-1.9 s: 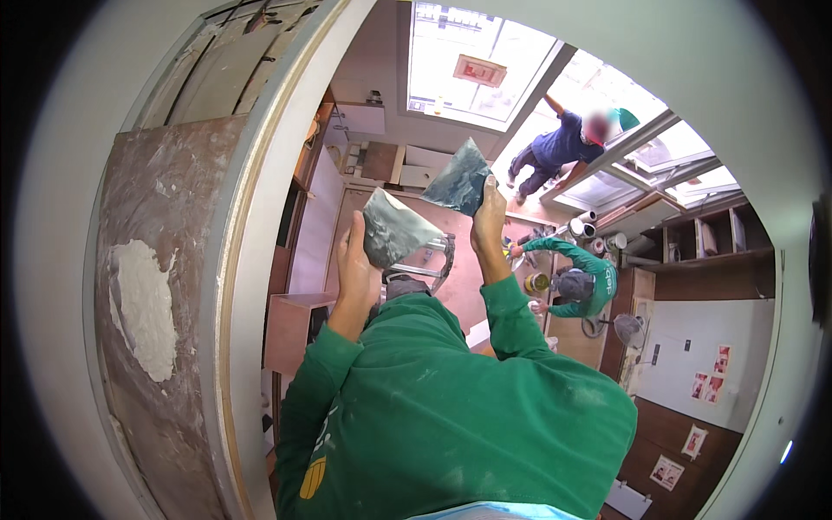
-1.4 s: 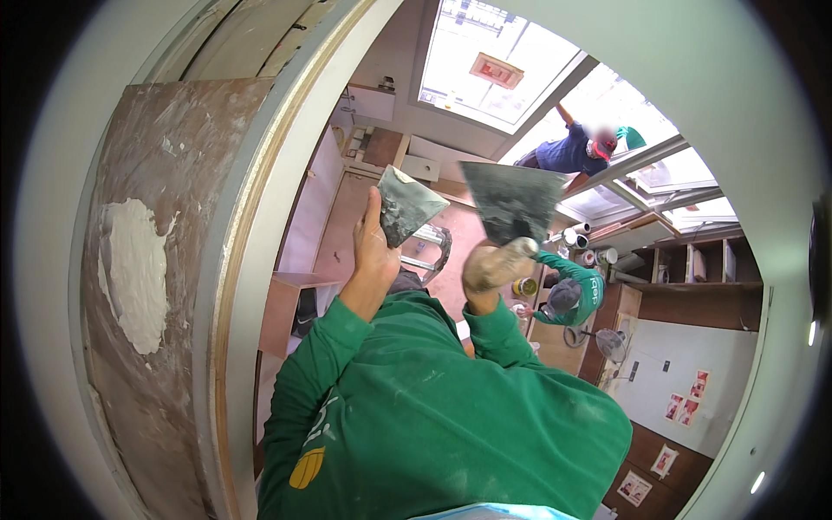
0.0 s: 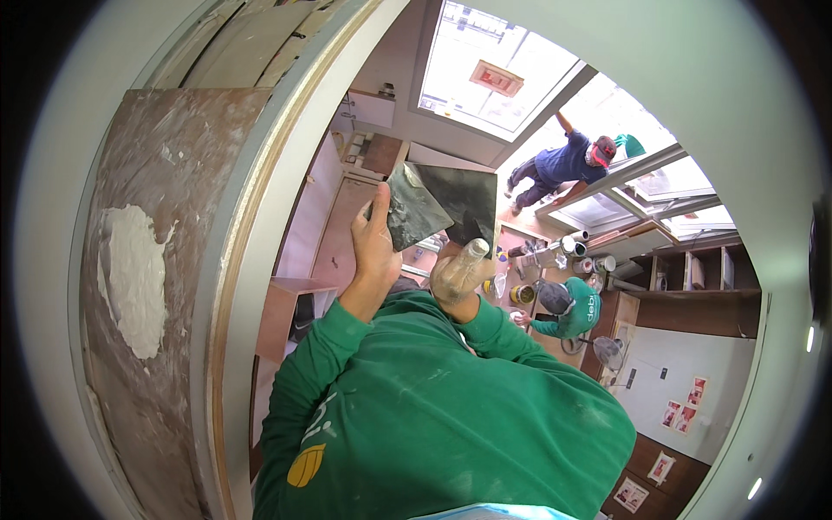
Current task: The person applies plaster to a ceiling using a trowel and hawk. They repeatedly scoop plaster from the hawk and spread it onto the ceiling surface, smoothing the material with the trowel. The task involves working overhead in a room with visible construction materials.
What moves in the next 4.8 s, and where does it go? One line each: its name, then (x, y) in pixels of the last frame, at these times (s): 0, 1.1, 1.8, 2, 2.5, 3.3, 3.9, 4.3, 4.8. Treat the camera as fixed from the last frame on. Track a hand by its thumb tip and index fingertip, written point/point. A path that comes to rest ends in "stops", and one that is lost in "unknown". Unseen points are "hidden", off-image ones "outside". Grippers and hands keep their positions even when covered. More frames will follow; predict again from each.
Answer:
small grey putty scraper: (413, 211) (399, 198) (408, 192) (390, 188) (411, 198) (396, 192) (381, 193) (368, 225) (378, 205)
wide blue steel putty scraper: (464, 201) (461, 200) (457, 224) (482, 224) (458, 234) (485, 164) (451, 202) (425, 187) (399, 228)
left hand: (380, 185)/(399, 190) (361, 178)/(380, 183) (366, 169)/(386, 172) (355, 163)/(378, 163) (388, 162)/(403, 169) (353, 177)/(376, 174) (362, 181)/(377, 185) (403, 233)/(396, 236) (400, 250)/(403, 253)
right hand: (476, 238)/(466, 208) (488, 227)/(472, 199) (476, 219)/(470, 221) (478, 224)/(478, 239) (442, 231)/(449, 248) (505, 187)/(483, 183) (477, 200)/(466, 198) (449, 180)/(433, 176) (425, 213)/(410, 209)

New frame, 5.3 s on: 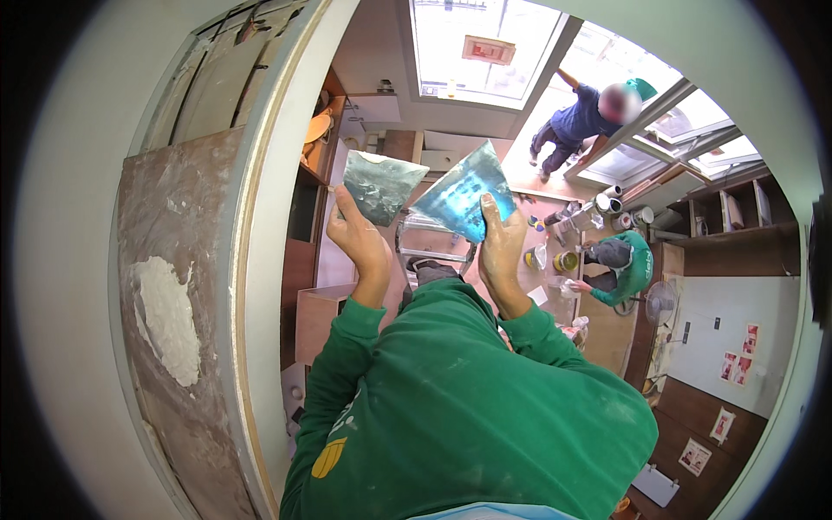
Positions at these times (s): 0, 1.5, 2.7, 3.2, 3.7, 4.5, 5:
small grey putty scraper: (380, 187) (422, 233) (394, 225) (350, 296) (354, 326) (336, 339) (332, 342)
wide blue steel putty scraper: (468, 196) (456, 193) (430, 135) outside (453, 143) (341, 323) (334, 315)
left hand: (339, 191)/(361, 185) (405, 211)/(406, 221) (370, 220)/(372, 229) (333, 294)/(337, 300) (341, 342)/(343, 334) (349, 347)/(347, 337) (342, 353)/(343, 340)
right hand: (487, 198)/(479, 195) (474, 189)/(470, 183) (464, 107)/(450, 106) outside (439, 129)/(431, 126) (328, 320)/(335, 320) (325, 312)/(330, 311)

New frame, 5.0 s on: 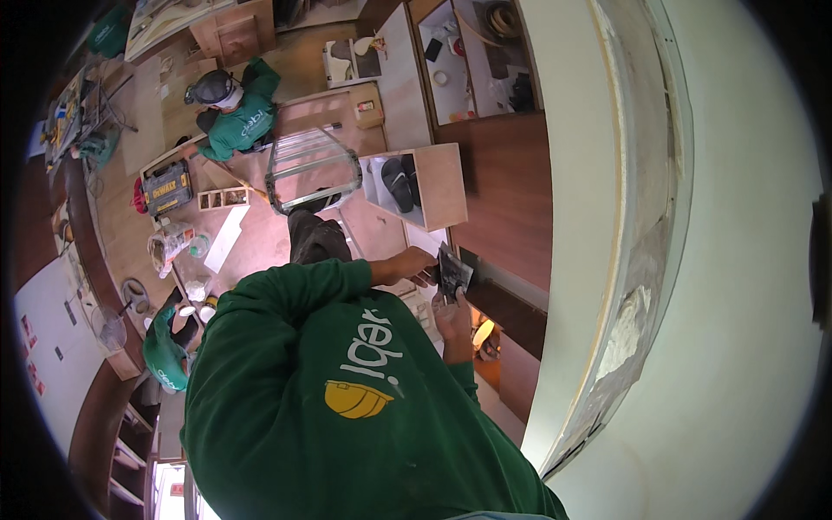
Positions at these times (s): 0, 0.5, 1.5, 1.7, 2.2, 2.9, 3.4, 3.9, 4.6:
small grey putty scraper: (451, 269) (435, 218) outside outside (443, 1) (574, 18) (727, 249) (662, 274) (666, 262)
wide blue steel putty scraper: (450, 283) (447, 300) (434, 315) (435, 307) (454, 305) (425, 371) (474, 488) (604, 423) (606, 382)
left hand: (438, 259)/(438, 269) (413, 247)/(409, 253) outside (292, 3)/outside (372, 9)/outside outside/(612, 31) (746, 246)/(737, 253) (679, 263)/(672, 265) (688, 249)/(676, 249)
right hand: (461, 289)/(454, 284) (454, 313)/(449, 307) (441, 327)/(438, 320) (441, 320)/(436, 315) (463, 318)/(457, 314) (424, 386)/(420, 379) (466, 496)/(477, 491) (584, 442)/(609, 426) (596, 407)/(606, 383)

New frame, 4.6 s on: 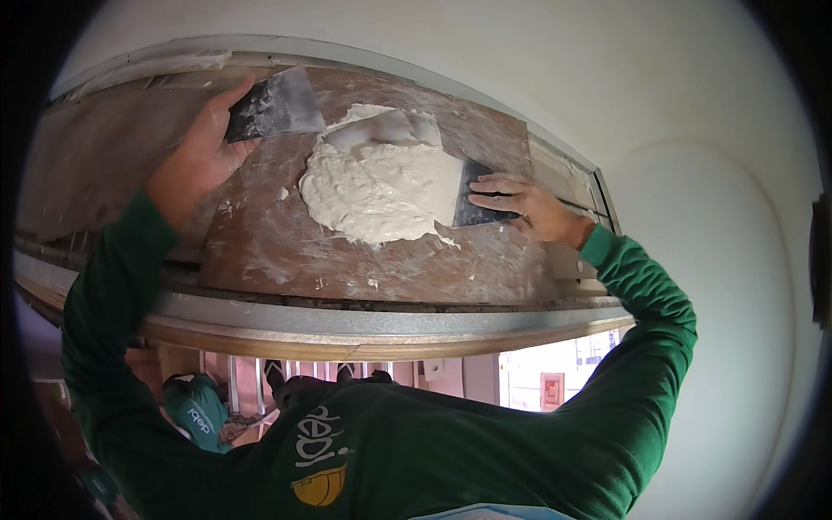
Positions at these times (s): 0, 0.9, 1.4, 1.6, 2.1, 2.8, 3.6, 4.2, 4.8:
small grey putty scraper: (276, 108) (301, 118) (370, 141) (343, 137) (344, 114) (383, 184) (437, 230) (357, 95) (288, 80)
wide blue steel putty scraper: (481, 195) (535, 167) (472, 197) (420, 184) (517, 130) (539, 213) (558, 219) (669, 141) hidden
left hand: (253, 77)/(262, 90) (285, 84)/(293, 97) (342, 101)/(372, 116) (324, 89)/(359, 108) (282, 56)/(326, 65) (362, 208)/(392, 157) (451, 141)/(476, 161) (337, 43)/(358, 53) (262, 53)/(271, 57)
right hand: (520, 216)/(475, 199) (553, 185)/(540, 158) (489, 238)/(494, 181) (449, 239)/(431, 175) (520, 168)/(530, 127) (568, 224)/(559, 201) (531, 267)/(565, 232) (659, 167)/(672, 134) unknown

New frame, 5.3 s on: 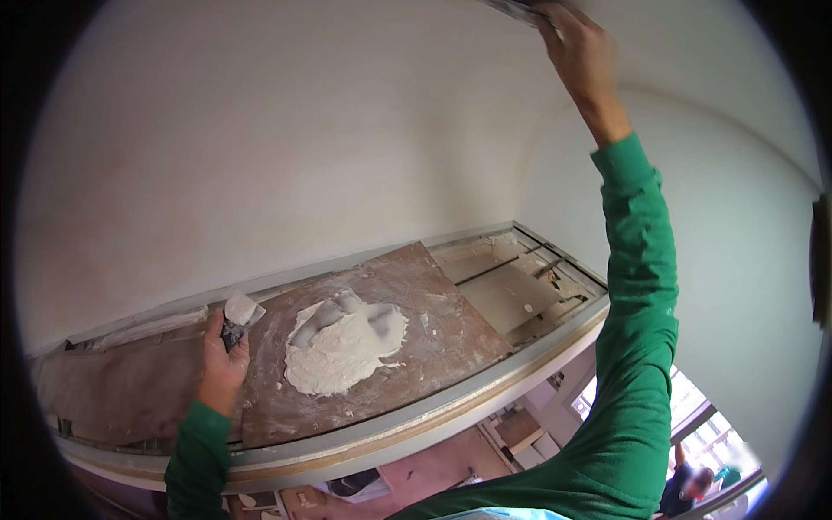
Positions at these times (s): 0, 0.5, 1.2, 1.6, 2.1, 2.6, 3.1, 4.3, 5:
small grey putty scraper: (239, 321) (246, 317) (258, 322) (260, 323) (248, 305) (318, 364) (332, 345) (349, 300) (416, 329)
wide blue steel putty scraper: (517, 10) outside (379, 65) (454, 200) (371, 342) (381, 358) (447, 313) (472, 272) (472, 304)
left hand: (220, 311)/(227, 310) (223, 310)/(232, 309) (234, 313)/(244, 314) (235, 312)/(249, 309) (201, 317)/(215, 291) (320, 385)/(322, 343) (298, 313)/(325, 317) (313, 281)/(330, 275) (426, 328)/(423, 293)
right hand: (542, 19)/(544, 14) outside (400, 56)/(400, 54) (463, 194)/(461, 192) (399, 335)/(384, 334) (403, 336)/(376, 336) (447, 341)/(436, 301) (481, 267)/(466, 255) (496, 285)/(477, 286)

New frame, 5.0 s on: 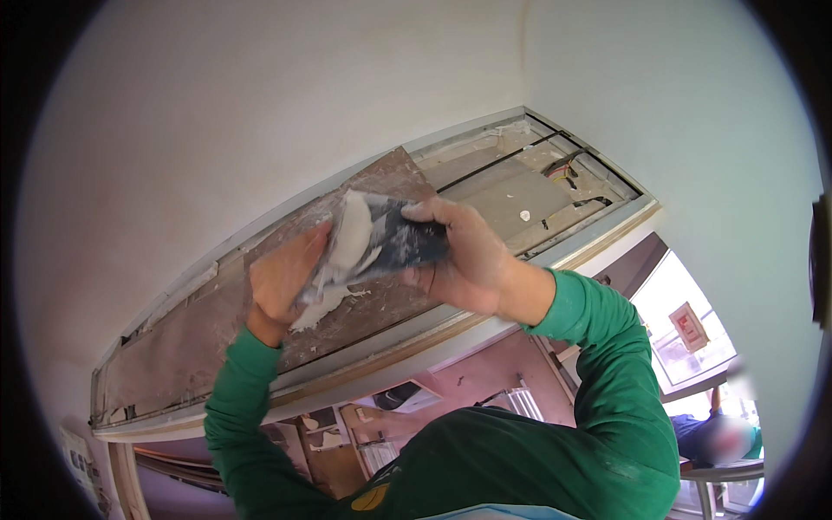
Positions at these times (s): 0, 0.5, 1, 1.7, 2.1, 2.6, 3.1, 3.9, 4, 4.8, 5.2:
small grey putty scraper: (316, 276) (267, 269) (226, 275) (209, 294) (207, 290) (210, 278) (215, 283) (231, 261) (231, 257) (375, 213) (385, 235)
wide blue steel putty scraper: (381, 237) (510, 82) (507, 114) (502, 44) outside (509, 114) (496, 59) outside outside (453, 192) (426, 179)
left hand: (329, 272)/(321, 232) (265, 282)/(263, 254) (208, 295)/(203, 281) (189, 324)/(181, 303) (188, 316)/(181, 300) (193, 294)/(188, 283) (194, 304)/(190, 290) (212, 283)/(209, 266) (214, 279)/(211, 263) (333, 188)/(371, 187) (335, 190)/(378, 182)
right hand: (415, 207)/(388, 212) (522, 80)/(511, 77) (517, 107)/(512, 106) (514, 31)/(502, 36) outside (518, 104)/(510, 102) (508, 49)/(497, 53) outside outside (491, 244)/(452, 180) (472, 214)/(425, 179)

